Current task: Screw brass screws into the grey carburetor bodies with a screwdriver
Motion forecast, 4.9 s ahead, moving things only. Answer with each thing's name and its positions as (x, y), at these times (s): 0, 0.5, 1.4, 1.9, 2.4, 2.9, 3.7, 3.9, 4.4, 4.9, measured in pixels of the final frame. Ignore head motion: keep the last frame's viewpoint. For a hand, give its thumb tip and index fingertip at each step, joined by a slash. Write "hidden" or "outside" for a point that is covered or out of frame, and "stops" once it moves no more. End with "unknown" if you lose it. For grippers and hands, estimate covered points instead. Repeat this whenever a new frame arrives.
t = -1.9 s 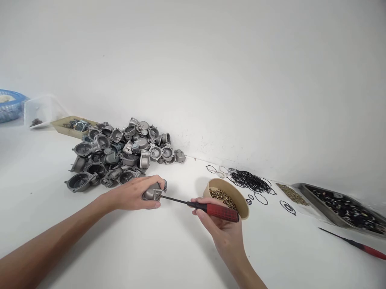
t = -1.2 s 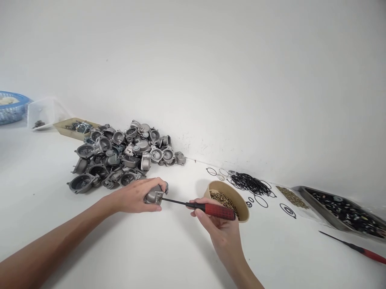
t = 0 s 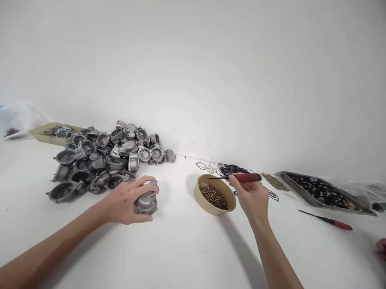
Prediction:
grey carburetor body: (146, 201) (143, 203) (154, 196) (156, 197) (156, 197) (156, 197) (156, 197) (156, 197) (157, 198) (162, 201)
red-handled screwdriver: (237, 177) (226, 180) (241, 181) (208, 195) (201, 196) (201, 196) (201, 196) (200, 195) (217, 189) (202, 170)
left hand: (150, 217)/(156, 195) (140, 228)/(154, 192) (157, 208)/(157, 184) (158, 207)/(158, 184) (159, 206)/(159, 184) (159, 206)/(159, 184) (158, 206)/(159, 184) (159, 206)/(159, 184) (159, 209)/(166, 189) (164, 214)/(171, 199)
right hand: (230, 174)/(232, 175) (220, 179)/(223, 180) (234, 177)/(234, 179) (204, 192)/(200, 192) (197, 193)/(195, 192) (196, 194)/(194, 193) (196, 192)/(195, 192) (196, 192)/(194, 193) (211, 187)/(209, 188) (194, 173)/(197, 175)

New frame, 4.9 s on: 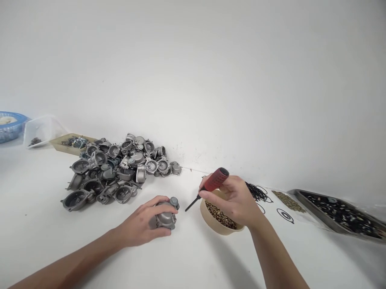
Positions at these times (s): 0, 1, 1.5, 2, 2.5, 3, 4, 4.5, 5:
red-handled screwdriver: (206, 187) (190, 192) (191, 194) (191, 203) (191, 207) (190, 206) (187, 191) stops
right hand: (199, 190)/(201, 191) (184, 196)/(187, 197) (185, 203)/(186, 201) (183, 211)/(183, 208) (182, 216)/(182, 213) (182, 215)/(182, 212) (176, 203)/(178, 183) (180, 198)/(177, 175) (181, 195)/(178, 171)

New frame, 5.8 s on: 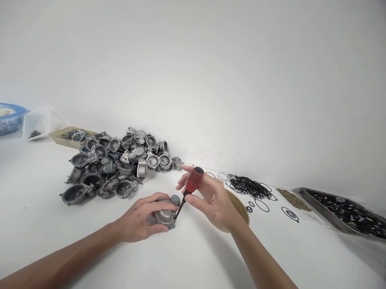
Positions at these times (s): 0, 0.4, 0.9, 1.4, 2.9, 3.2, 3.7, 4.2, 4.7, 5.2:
right hand: (184, 194)/(180, 168) (186, 194)/(180, 167) (184, 197)/(183, 165) (187, 190)/(180, 178) (180, 192)/(179, 179) (179, 193)/(180, 173) (191, 183)/(187, 165) (184, 189)/(190, 164) (187, 194)/(189, 168) (182, 195)/(187, 165)

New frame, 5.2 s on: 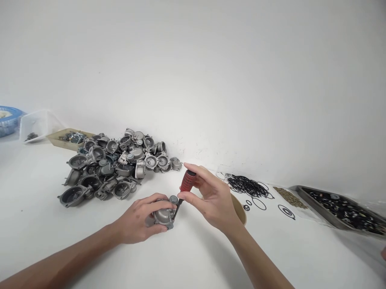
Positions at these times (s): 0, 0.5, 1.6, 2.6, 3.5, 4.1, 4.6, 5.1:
red-handled screwdriver: (184, 190) (185, 192) (184, 191) (178, 190) (177, 191) (170, 193) (170, 196) (174, 195)
right hand: (179, 194)/(184, 164) (181, 198)/(184, 170) (184, 194)/(193, 166) (177, 191)/(183, 165) (178, 195)/(182, 167) (170, 193)/(164, 166) (171, 196)/(161, 168) (168, 196)/(166, 172)

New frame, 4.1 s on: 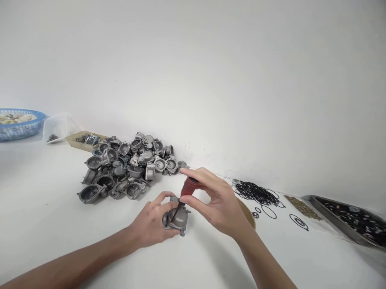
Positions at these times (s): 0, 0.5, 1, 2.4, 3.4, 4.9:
red-handled screwdriver: (185, 195) (188, 199) (192, 199) (187, 195) (189, 196) (185, 196)
right hand: (184, 195)/(180, 170) (185, 199)/(179, 173) (182, 198)/(181, 176) (181, 193)/(180, 169) (181, 196)/(178, 170) (182, 198)/(176, 177)

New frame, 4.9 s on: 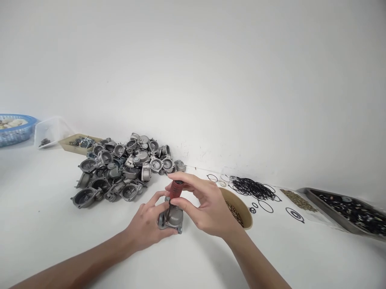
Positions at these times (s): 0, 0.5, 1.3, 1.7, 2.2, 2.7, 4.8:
grey carburetor body: (173, 216) (172, 216) (173, 216) (173, 218) (173, 219) (176, 220) (297, 220)
red-handled screwdriver: (174, 194) (174, 195) (240, 184) (243, 203) (243, 213) stops
left hand: (174, 230)/(175, 207) (172, 230)/(175, 208) (169, 231)/(178, 202) (170, 233)/(178, 206) (160, 197)/(165, 196) (160, 198)/(151, 210) (162, 192)/(171, 198)
right hand: (176, 197)/(167, 176) (177, 193)/(170, 174) (243, 185)/(254, 184) (247, 205)/(246, 206) (211, 220)/(209, 207) (174, 232)/(173, 205) (306, 197)/(338, 194)

